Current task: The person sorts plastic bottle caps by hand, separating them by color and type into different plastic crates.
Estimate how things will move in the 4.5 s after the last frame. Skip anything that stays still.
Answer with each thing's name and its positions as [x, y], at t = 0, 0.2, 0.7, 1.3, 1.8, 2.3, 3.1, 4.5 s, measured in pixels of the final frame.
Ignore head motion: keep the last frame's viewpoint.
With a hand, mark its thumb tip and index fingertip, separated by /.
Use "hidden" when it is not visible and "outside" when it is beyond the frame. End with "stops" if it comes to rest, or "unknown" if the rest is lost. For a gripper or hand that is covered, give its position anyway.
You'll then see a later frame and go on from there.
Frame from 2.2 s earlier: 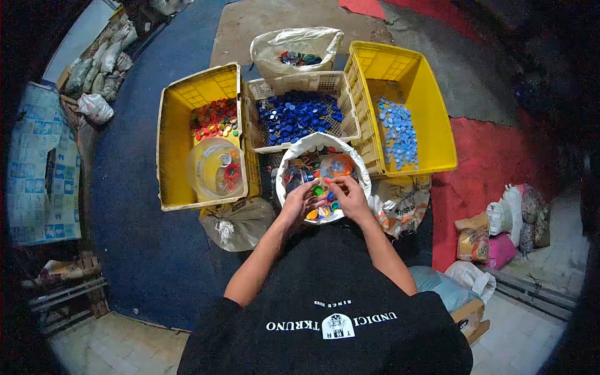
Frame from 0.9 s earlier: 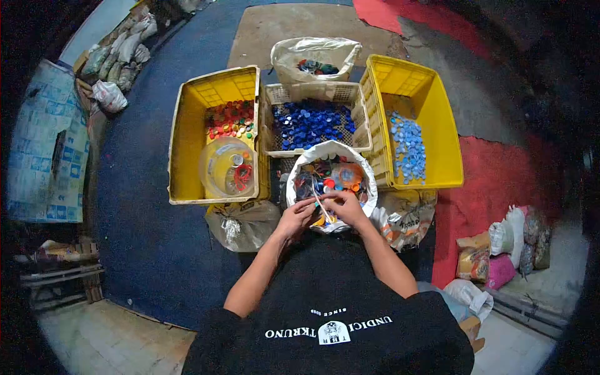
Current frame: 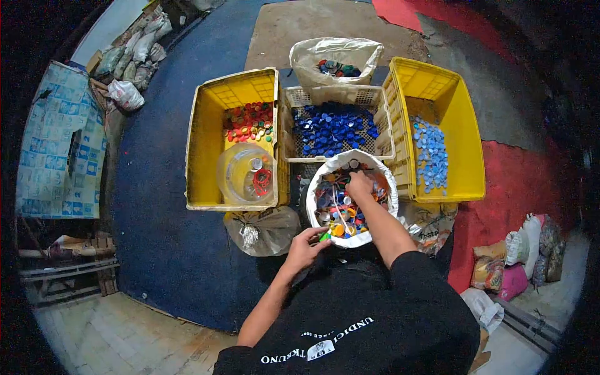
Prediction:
green bottle caps: [324, 237] [333, 231] [339, 224] [346, 214] [317, 214] [269, 172] hidden hidden
left hand: [328, 240]/[326, 228] [333, 231]/[339, 226] [368, 204]/[364, 209] [336, 186]/[356, 200] [317, 216]/[318, 200] [264, 178]/[264, 171] [307, 228]/[309, 209] [340, 199]/[343, 195]
right hand: [350, 184]/[352, 176] [348, 190]/[352, 178] [367, 214]/[372, 197] [356, 220]/[362, 206] [319, 223]/[323, 209] [267, 181]/[274, 168] [350, 210]/[354, 202] [356, 232]/[359, 230]

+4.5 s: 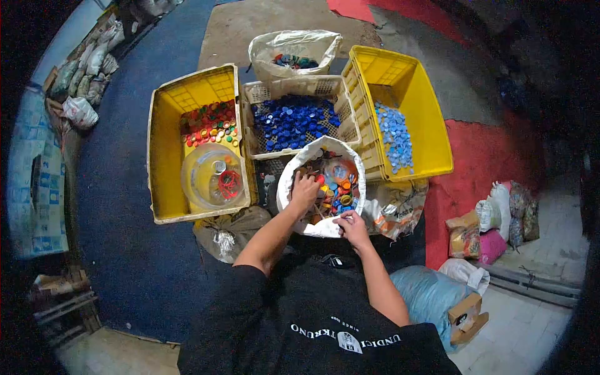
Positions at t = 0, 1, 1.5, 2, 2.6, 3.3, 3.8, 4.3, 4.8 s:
dark blue bottle caps: hidden [350, 191] [350, 188] [338, 185] [338, 188] [345, 186] [339, 189] [321, 186] [320, 192]
left hand: [314, 189]/[317, 185] [348, 198]/[343, 186] [348, 197]/[344, 190] [342, 192]/[337, 187] [343, 185]/[339, 181] [347, 191]/[339, 185] [343, 189]/[338, 191] [337, 189]/[333, 189] [317, 178]/[329, 181]
right hand: [338, 219]/[340, 217] [354, 197]/[347, 181] [354, 195]/[348, 182] [349, 185]/[345, 173] [353, 189]/[346, 178] [353, 187]/[343, 181] [350, 192]/[343, 185] [354, 180]/[349, 171] [348, 193]/[347, 180]

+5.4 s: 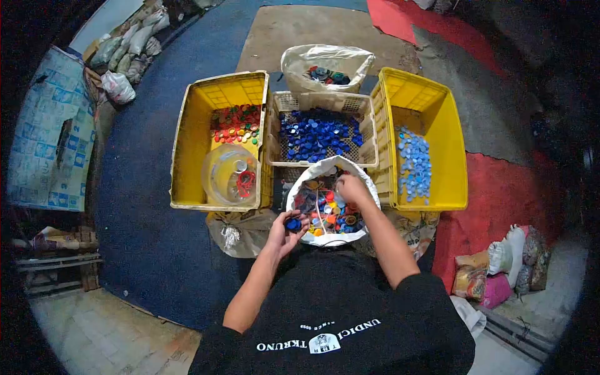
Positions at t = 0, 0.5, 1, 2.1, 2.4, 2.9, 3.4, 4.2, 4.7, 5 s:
dark blue bottle caps: [292, 224] [287, 242] [311, 223] hidden hidden hidden hidden hidden hidden hidden
left hand: [290, 211]/[298, 212] [282, 229]/[290, 229] [306, 212]/[316, 212] [291, 165]/[299, 164] [299, 222]/[286, 212] [285, 230]/[282, 226] [287, 226]/[283, 215] [302, 214]/[300, 211] [304, 215]/[298, 210] [297, 211]/[293, 198]
right hand: [338, 183]/[341, 179] [337, 178]/[343, 180] [340, 203]/[348, 193] [348, 178]/[353, 166] [323, 205]/[323, 195] [307, 208]/[309, 203] [347, 202]/[346, 199] [348, 221]/[352, 210] [334, 215]/[337, 202] [342, 210]/[342, 203]

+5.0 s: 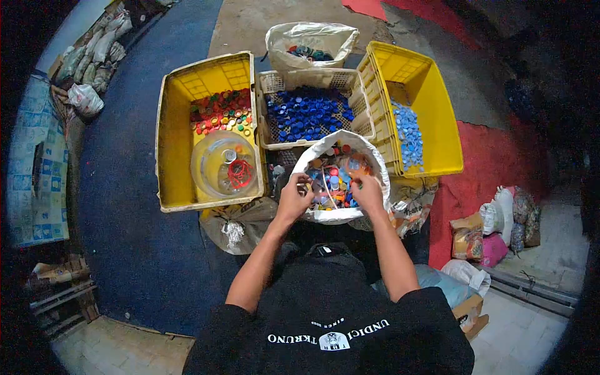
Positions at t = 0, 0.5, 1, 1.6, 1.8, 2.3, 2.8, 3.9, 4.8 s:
light blue bottle caps: hidden hidden hidden hidden [318, 186] [293, 213] [314, 194] [373, 193] [384, 199]
left hand: [312, 191]/[306, 177] [320, 193]/[319, 176] [330, 192]/[327, 180] [323, 185]/[322, 174] [321, 192]/[319, 184] [299, 219]/[292, 217] [327, 203]/[316, 201] [372, 201]/[367, 187] [387, 206]/[383, 177]
right hand: [356, 183]/[355, 176] [333, 184]/[339, 175] [350, 182]/[349, 179] [341, 180]/[342, 181] [338, 183]/[341, 181] [320, 179]/[322, 169] [350, 184]/[354, 176] [380, 198]/[377, 197] [387, 187]/[377, 186]

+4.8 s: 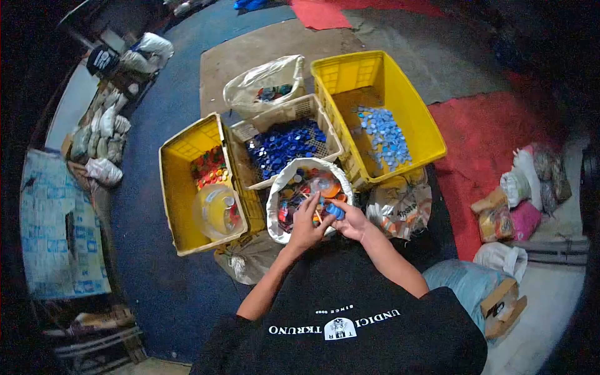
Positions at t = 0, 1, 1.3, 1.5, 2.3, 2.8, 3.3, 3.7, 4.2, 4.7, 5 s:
yellow-orange bottle caps: hidden hidden hidden hidden hidden hidden [305, 231] [301, 230] [288, 233] [299, 237] [297, 235]
left hand: [332, 218]/[320, 193] [321, 234]/[315, 235] [325, 241]/[317, 240] [322, 240]/[316, 239] [306, 234]/[306, 230] [314, 229]/[313, 220] [305, 228]/[301, 224] [301, 230]/[300, 229] [288, 231]/[290, 224] [291, 230]/[293, 223] [308, 229]/[311, 225]
right hand: [335, 200]/[325, 202] [308, 205]/[306, 202] [303, 224]/[300, 218] [308, 215]/[311, 212] [325, 219]/[314, 208] [334, 216]/[329, 214] [323, 216]/[327, 213] [323, 217]/[323, 213] [320, 214]/[323, 210] [314, 206]/[311, 196] [319, 217]/[318, 213]

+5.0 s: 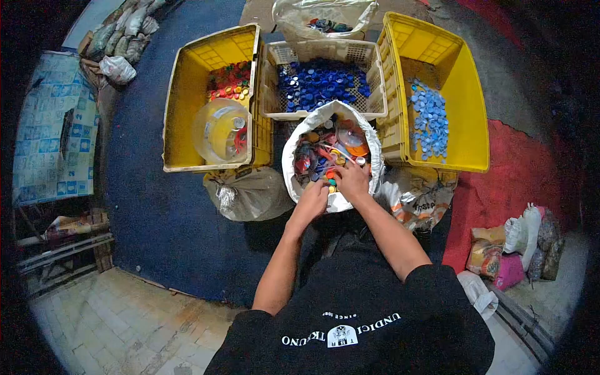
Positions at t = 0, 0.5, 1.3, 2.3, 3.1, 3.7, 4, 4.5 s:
yellow-orange bottle caps: [307, 190] [305, 184] [325, 186] [315, 198] [306, 195] [339, 188] [331, 186] [334, 176]
left hand: [323, 187]/[326, 183] [303, 183]/[306, 176] [320, 177]/[328, 175] [319, 205]/[314, 189] [313, 204]/[299, 180] [334, 185]/[339, 178] [326, 174]/[336, 172] [341, 174]/[342, 176]
right hand: [338, 176]/[338, 171] [340, 181]/[339, 177] [361, 171]/[361, 169] [327, 206]/[326, 199] [359, 180]/[353, 175] [355, 173]/[355, 160] [357, 178]/[358, 162] [347, 186]/[342, 166]

